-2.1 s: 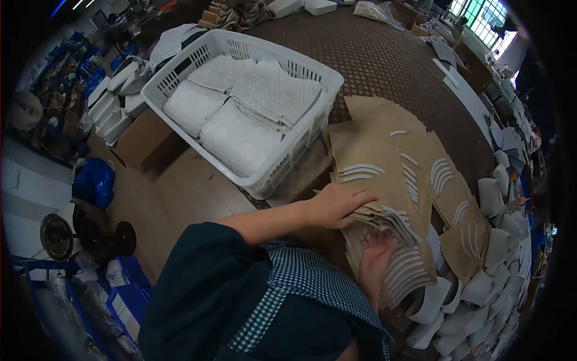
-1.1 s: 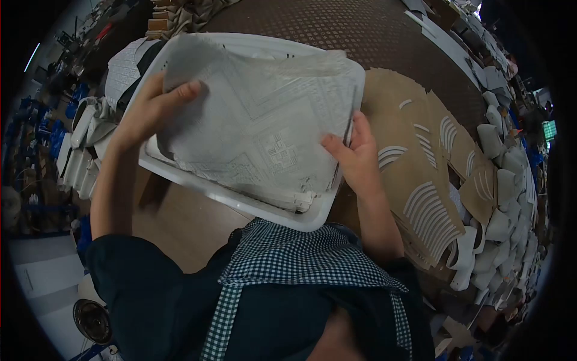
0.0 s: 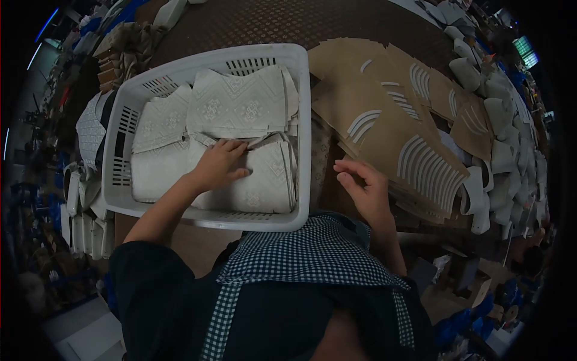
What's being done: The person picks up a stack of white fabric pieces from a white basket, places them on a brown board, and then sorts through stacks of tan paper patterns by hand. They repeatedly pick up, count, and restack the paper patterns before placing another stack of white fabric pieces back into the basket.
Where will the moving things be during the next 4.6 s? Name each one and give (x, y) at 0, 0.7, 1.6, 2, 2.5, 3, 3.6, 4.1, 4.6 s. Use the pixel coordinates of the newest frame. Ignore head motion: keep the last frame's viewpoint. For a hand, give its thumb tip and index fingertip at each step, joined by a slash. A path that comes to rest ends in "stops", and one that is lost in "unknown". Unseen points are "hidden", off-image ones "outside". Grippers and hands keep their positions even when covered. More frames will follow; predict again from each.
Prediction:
stack of white tan-backed fabric pieces: (419, 167) (419, 167) (419, 167) (419, 167) (421, 165) (431, 173) (441, 178) (450, 184) (453, 186)
left hand: (245, 170)/(244, 142) (264, 145)/(256, 150) (238, 163)/(239, 146) (288, 147)/(288, 127) (386, 149)/(377, 128) (419, 177)/(416, 155) (433, 187)/(432, 162) (443, 198)/(445, 173) (448, 197)/(446, 172)
right hand: (340, 176)/(339, 162) (348, 190)/(348, 179) (351, 201)/(353, 189) (418, 208)/(425, 199) (450, 201)/(456, 197) (452, 199)/(454, 197) (452, 193)/(451, 191) (458, 191)/(452, 191) (454, 196)/(451, 194)

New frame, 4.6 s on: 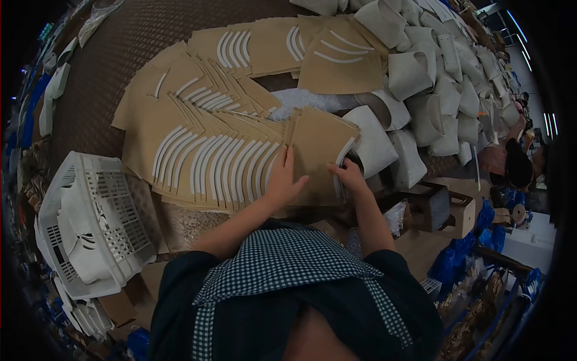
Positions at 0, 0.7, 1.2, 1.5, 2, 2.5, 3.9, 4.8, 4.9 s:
stack of white tan-backed fabric pieces: (319, 155) (331, 164) (303, 172) (276, 180) (259, 179) (154, 235) (73, 208) stops
stack of white tan-backed fabric pieces: hidden hidden hidden hidden hidden hidden (185, 176) (206, 165) (208, 161)
left hand: (307, 179)/(290, 149) (311, 183)/(300, 152) (264, 183)/(272, 162) (229, 199)/(235, 175) (225, 202)/(218, 182) (118, 253)/(109, 230) (72, 186)/(65, 172) (168, 142)/(151, 136) (176, 145)/(157, 141)
right hand: (329, 166)/(331, 162) (339, 172)/(338, 166) (312, 177)/(298, 169) (307, 191)/(328, 155) (289, 190)/(292, 177) (201, 218)/(199, 190) (176, 224)/(180, 210) (300, 192)/(299, 189) (278, 168)/(276, 165)

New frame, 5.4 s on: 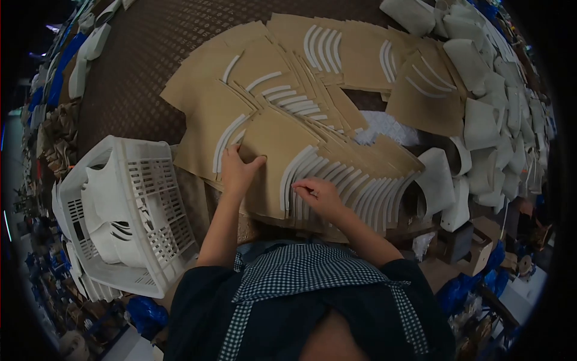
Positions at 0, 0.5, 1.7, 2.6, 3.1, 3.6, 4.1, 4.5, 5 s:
stack of white tan-backed fabric pieces: (293, 171) (324, 185) (358, 194) (375, 197) (371, 217) (373, 208) (353, 217) (331, 206) (325, 230)
left hand: (262, 159)/(238, 145) (273, 175)/(252, 155) (333, 199)/(313, 174) (355, 202)/(342, 177) (343, 247)/(361, 230) (330, 236)/(345, 216) (301, 227)/(302, 206) (296, 227)/(294, 206) (256, 302)/(238, 263)
right hand: (298, 191)/(295, 187) (335, 202)/(333, 195) (400, 192)/(403, 189) (385, 210)/(387, 196) (380, 221)/(368, 217) (386, 214)/(407, 199) (384, 220)/(392, 204) (366, 220)/(376, 196) (381, 247)/(395, 220)

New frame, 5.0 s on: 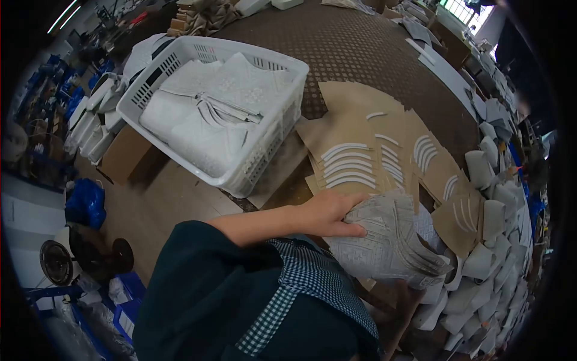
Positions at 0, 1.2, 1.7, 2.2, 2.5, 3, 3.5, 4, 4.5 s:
stack of white tan-backed fabric pieces: (386, 239) (181, 70) (198, 74) (202, 70) stops
stack of white tan-backed fabric pieces: hidden hidden (356, 194) (356, 194) (356, 194) (362, 200) (374, 205) (373, 219) (376, 229)
left hand: (360, 234)/(368, 200) (168, 51)/(167, 46) (195, 69)/(194, 57) (278, 33)/(287, 14) (362, 103)/(358, 84) (341, 150)/(335, 131) (357, 173)/(352, 152) (365, 194)/(359, 171) (370, 216)/(369, 191)
right hand: (399, 282)/(412, 271) (195, 86)/(207, 78) (257, 129)/(262, 120) (375, 247)/(378, 248) (379, 246)/(384, 243) (392, 275)/(393, 273) (404, 244)/(405, 241) (398, 265)/(405, 262) (391, 264)/(397, 266)

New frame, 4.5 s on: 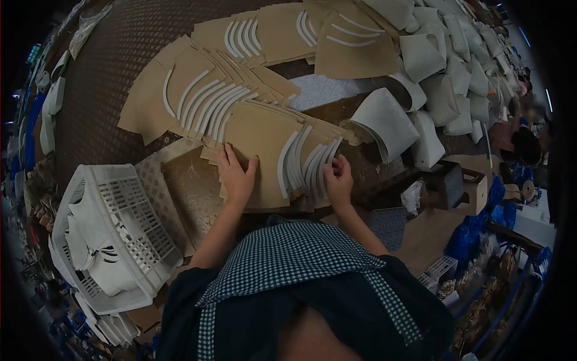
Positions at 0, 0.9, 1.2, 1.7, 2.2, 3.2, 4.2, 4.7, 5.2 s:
stack of white tan-backed fabric pieces: (275, 158) (303, 164) (284, 168) (276, 175) (249, 192) (248, 200) (249, 208) (250, 201) (252, 199)
left hand: (255, 160)/(227, 145) (284, 182)/(265, 151) (279, 214)/(280, 187) (228, 206)/(226, 180) (219, 216)/(203, 188) (201, 229)/(191, 208) (231, 195)/(226, 186) (225, 223)/(204, 211) (221, 211)/(204, 206)
right hand: (326, 166)/(337, 156) (316, 170)/(322, 161) (300, 170)/(298, 168) (307, 172)/(316, 151) (287, 196)/(286, 170) (293, 197)/(292, 183) (255, 192)/(257, 181) (286, 206)/(296, 181) (285, 187)/(293, 177)

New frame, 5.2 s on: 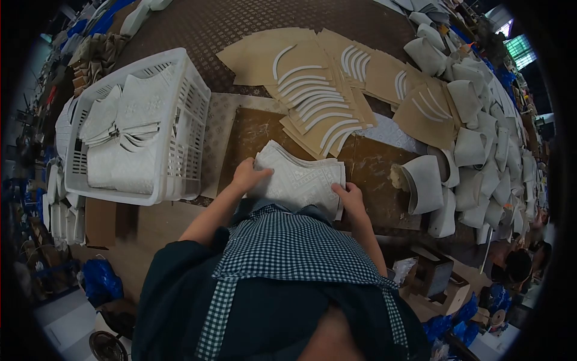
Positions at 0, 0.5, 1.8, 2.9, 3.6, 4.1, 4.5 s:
stack of white tan-backed fabric pieces: (299, 180) (299, 179) (291, 179) (302, 177) (295, 191) (180, 161) (88, 159)
left hand: (270, 174)/(254, 163) (269, 171)/(251, 163) (260, 181)/(252, 172) (274, 196)/(275, 171) (261, 204)/(257, 182) (117, 172)/(144, 151) (67, 155)/(75, 146)
right hand: (333, 186)/(339, 184) (331, 188)/(339, 185) (273, 158)/(283, 146) (288, 186)/(289, 160) (353, 187)/(342, 194) (262, 197)/(258, 187) (104, 149)/(109, 135)

